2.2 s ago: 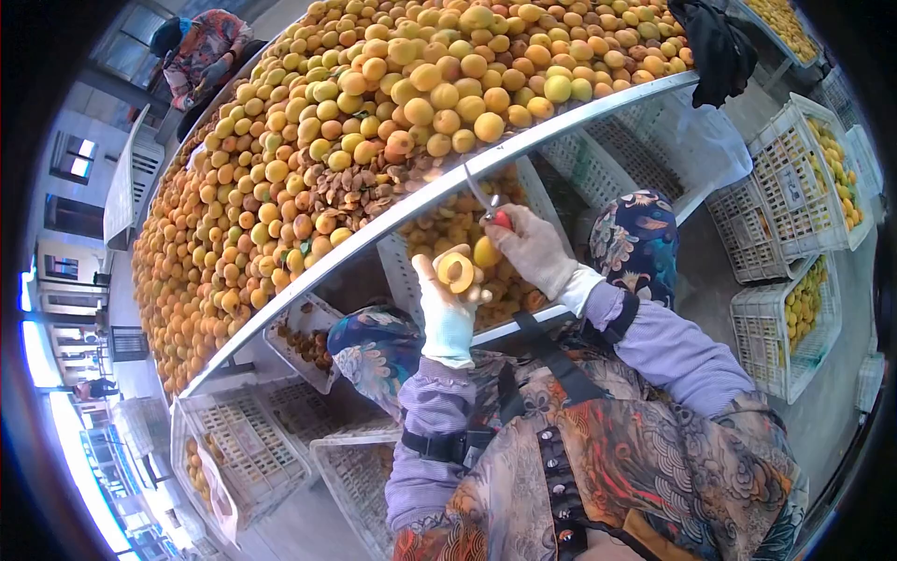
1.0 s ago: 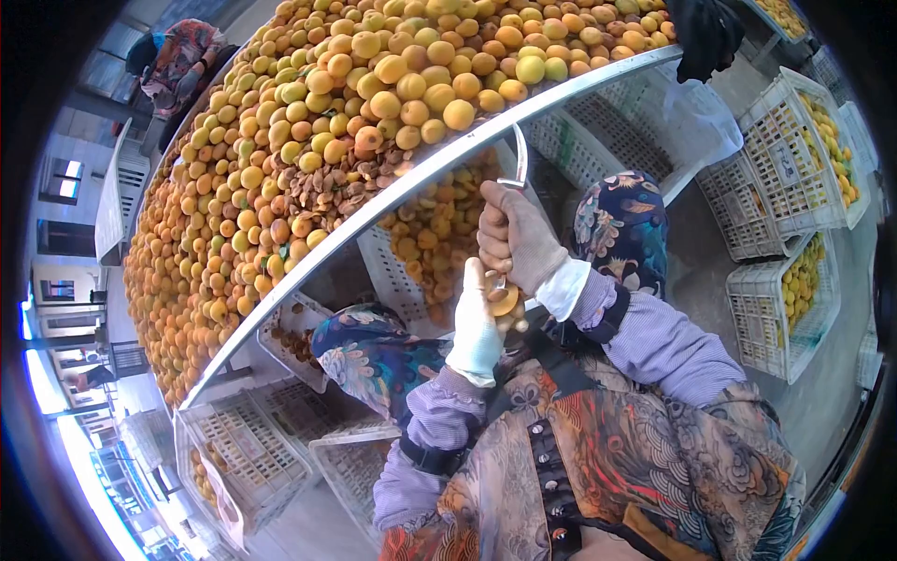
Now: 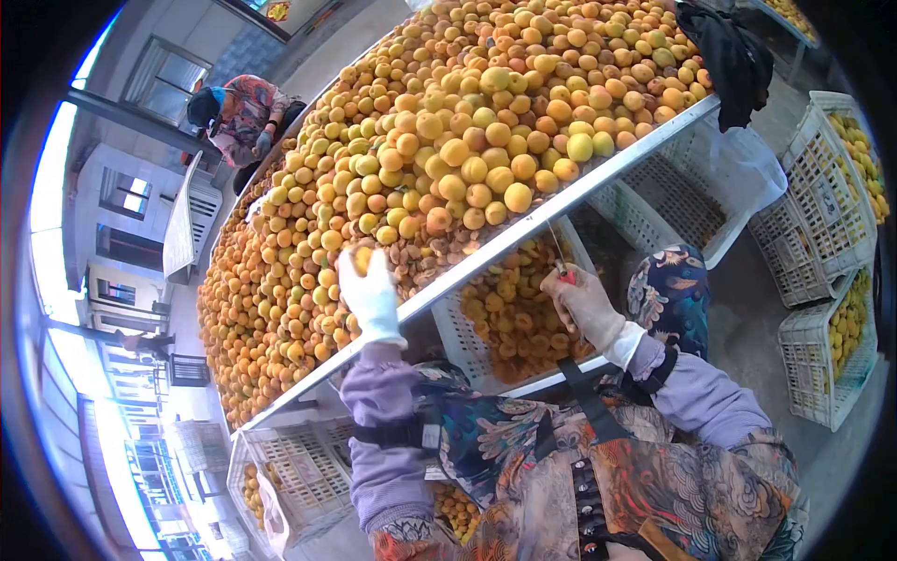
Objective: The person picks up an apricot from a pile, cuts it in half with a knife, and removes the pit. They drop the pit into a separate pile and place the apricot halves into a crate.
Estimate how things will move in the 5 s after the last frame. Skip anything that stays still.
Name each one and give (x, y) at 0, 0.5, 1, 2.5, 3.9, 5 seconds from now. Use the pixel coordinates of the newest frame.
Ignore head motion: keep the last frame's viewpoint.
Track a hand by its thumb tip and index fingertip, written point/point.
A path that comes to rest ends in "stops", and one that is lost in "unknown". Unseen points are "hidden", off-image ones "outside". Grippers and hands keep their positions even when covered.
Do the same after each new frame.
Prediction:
curved knife with red handle: (565, 273) (551, 283) (546, 290) (540, 340) (526, 349) (523, 338)
left hand: (380, 251)/(371, 244) (409, 197)/(383, 184) (404, 172)/(376, 159) (492, 332)/(492, 297) (514, 321)/(502, 297) (510, 322)/(516, 313)
right hand: (546, 280)/(553, 287) (539, 293)/(544, 297) (537, 299)/(540, 303) (539, 344)/(536, 367) (525, 333)/(528, 363) (527, 337)/(524, 354)

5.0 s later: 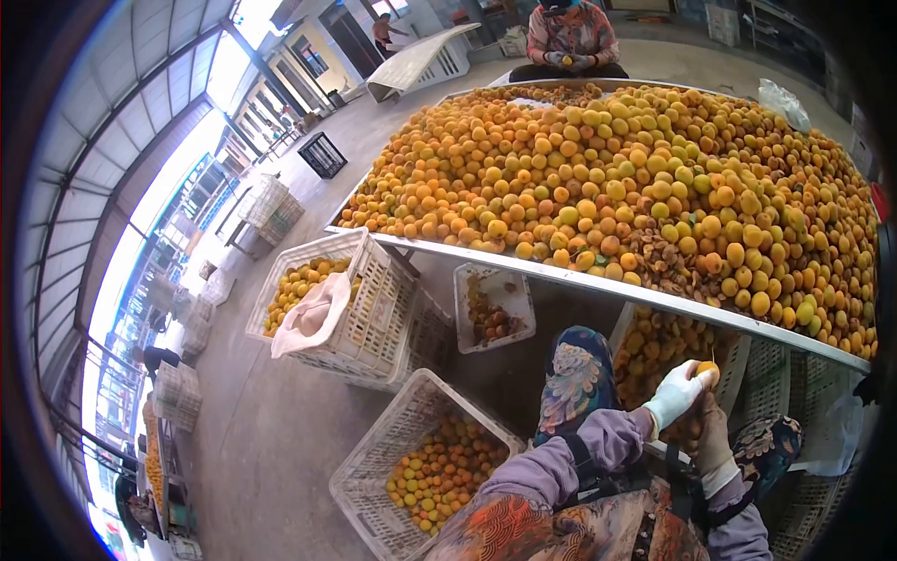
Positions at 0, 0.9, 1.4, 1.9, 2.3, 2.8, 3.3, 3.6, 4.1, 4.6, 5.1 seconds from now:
curved knife with red handle: (706, 390) (704, 391) (729, 367) (729, 373) (728, 378) (723, 378) (715, 366) (748, 354) (779, 367) (763, 373) (772, 370)
yellow-orange apricot: (706, 373) (700, 357) (710, 384) (710, 384) (710, 383) (697, 376) (684, 369) (686, 382) (701, 419) (697, 433) (704, 410)
left hand: (713, 372)/(708, 371) (698, 349)/(701, 348) (716, 398)/(713, 364) (717, 393)/(716, 369) (720, 390)/(721, 369) (712, 372)/(709, 371) (676, 340)/(694, 365) (682, 353)/(700, 370) (708, 380)/(711, 420) (710, 399)/(706, 434) (716, 416)/(711, 412)
right hand: (711, 391)/(693, 401) (705, 395)/(690, 413) (736, 372)/(709, 369) (727, 372)/(708, 372) (727, 373)/(711, 374) (715, 370)/(708, 377) (706, 367)/(704, 369) (737, 354)/(734, 356) (771, 363)/(748, 384) (757, 370)/(743, 401) (768, 359)/(754, 387)

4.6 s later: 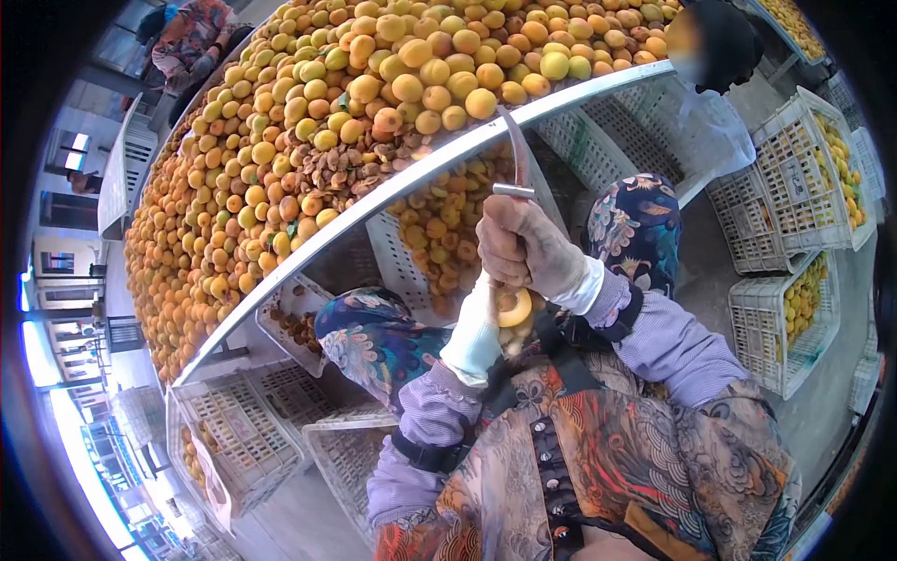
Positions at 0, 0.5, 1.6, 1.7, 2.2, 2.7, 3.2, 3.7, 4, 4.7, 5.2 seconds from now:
curved knife with red handle: (519, 192) (543, 166) (565, 130) (577, 124) (561, 139) (550, 147) (543, 151) (532, 152) (532, 155) (512, 177) (499, 183)
yellow-orange apricot: (512, 306) (499, 274) (470, 240) (427, 216) (332, 168) (323, 173) (326, 177) (310, 184) (337, 185) hidden hidden
left hand: (488, 265)/(528, 292) (516, 271)/(514, 263) (480, 233)/(477, 226) (429, 202)/(440, 207) (324, 157)/(335, 154) (316, 161)/(324, 164) (322, 168)/(326, 166) (296, 167)/(308, 174) (340, 176)/(345, 170) (376, 96)/(366, 65) (343, 143)/(363, 127)
right hand: (501, 201)/(522, 243) (524, 160)/(533, 205) (540, 120)/(536, 157) (556, 113)/(550, 147) (541, 134)/(542, 163) (527, 145)/(531, 172) (522, 153)/(529, 178) (513, 155)/(520, 182) (511, 157)/(518, 185) (495, 183)/(502, 191) (489, 186)/(483, 207)

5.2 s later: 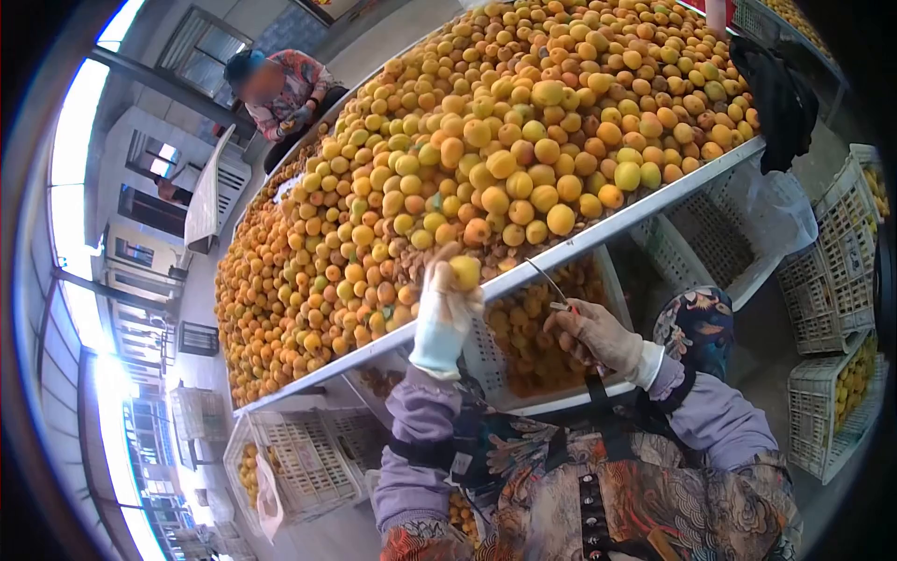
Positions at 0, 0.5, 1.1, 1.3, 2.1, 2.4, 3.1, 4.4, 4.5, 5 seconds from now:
curved knife with red handle: (569, 307) (548, 368) (545, 380) (551, 378) (549, 362) (550, 359) (550, 346) (532, 365) (541, 376) (549, 329)
yellow apricot: (464, 272) (509, 343) (510, 353) (521, 356) (531, 341) (532, 342) (531, 346) (532, 338) (514, 339) (536, 358)
left hand: (438, 268)/(456, 249) (497, 351)/(506, 320) (501, 361)/(508, 332) (509, 361)/(522, 338) (532, 346)/(523, 326) (521, 343)/(531, 328) (533, 348)/(533, 332) (501, 337)/(548, 334) (493, 337)/(526, 327) (548, 368)/(528, 348)
right hand: (560, 312)/(554, 326) (542, 377)/(545, 394) (534, 388)/(545, 398) (540, 387)/(542, 397) (547, 366)/(547, 381) (544, 371)/(541, 379) (549, 363)/(548, 376) (531, 364)/(540, 387) (531, 384)/(540, 396) (546, 338)/(542, 346)

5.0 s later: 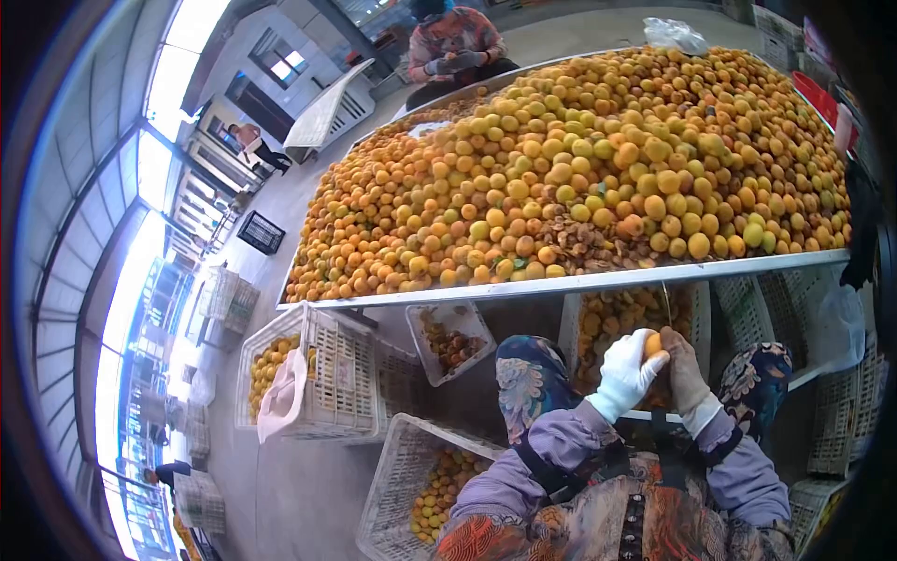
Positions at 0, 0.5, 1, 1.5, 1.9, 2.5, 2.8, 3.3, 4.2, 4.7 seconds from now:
curved knife with red handle: (670, 325) (680, 332) (676, 336) (736, 306) (726, 312) (736, 296) (755, 281) (746, 287) (724, 301) (707, 302)
yellow apricot: (653, 345) (635, 329) (652, 342) (673, 375) (677, 381) (666, 361) (627, 282) (610, 279) hidden hidden
left hand: (665, 354)/(652, 333) (610, 318)/(640, 318) (660, 355)/(654, 320) (680, 382)/(680, 358) (682, 388)/(686, 369) (672, 358)/(674, 341) (627, 264)/(634, 272) (615, 254)/(621, 269) (668, 154)/(643, 134) (663, 232)/(662, 221)
right hand: (667, 331)/(657, 339) (664, 337)/(657, 336) (669, 335)/(662, 332) (720, 312)/(708, 323) (711, 312)/(701, 336) (726, 287)/(715, 312) (745, 272)/(732, 291) (738, 281)/(727, 301) (717, 301)/(712, 306) (709, 303)/(693, 316)

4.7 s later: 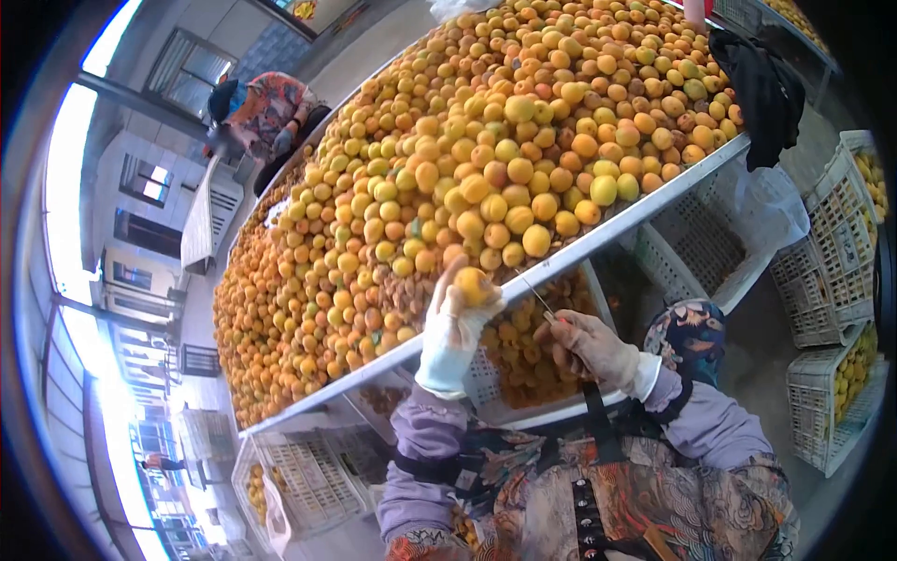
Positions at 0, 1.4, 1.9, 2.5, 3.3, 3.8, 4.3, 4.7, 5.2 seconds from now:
curved knife with red handle: (554, 320) (526, 412) (528, 407) (514, 393) (523, 399) (509, 401) (517, 403) (534, 398) (540, 402)
orange apricot: (472, 286) (498, 390) (505, 385) (504, 374) (516, 381) (501, 380) (503, 380) (506, 377) (519, 380)
left hand: (452, 288)/(462, 258) (502, 404)/(490, 367) (507, 393)/(491, 366) (484, 375)/(503, 353) (504, 376)/(522, 376) (471, 375)/(507, 370) (470, 372)/(509, 370) (471, 371)/(511, 366) (482, 369)/(518, 365)
right hand: (553, 324)/(544, 339) (524, 420)/(529, 437) (527, 413)/(527, 430) (516, 403)/(520, 422) (522, 409)/(533, 423) (512, 412)/(511, 429) (517, 407)/(523, 429) (524, 410)/(530, 414) (532, 412)/(543, 423)

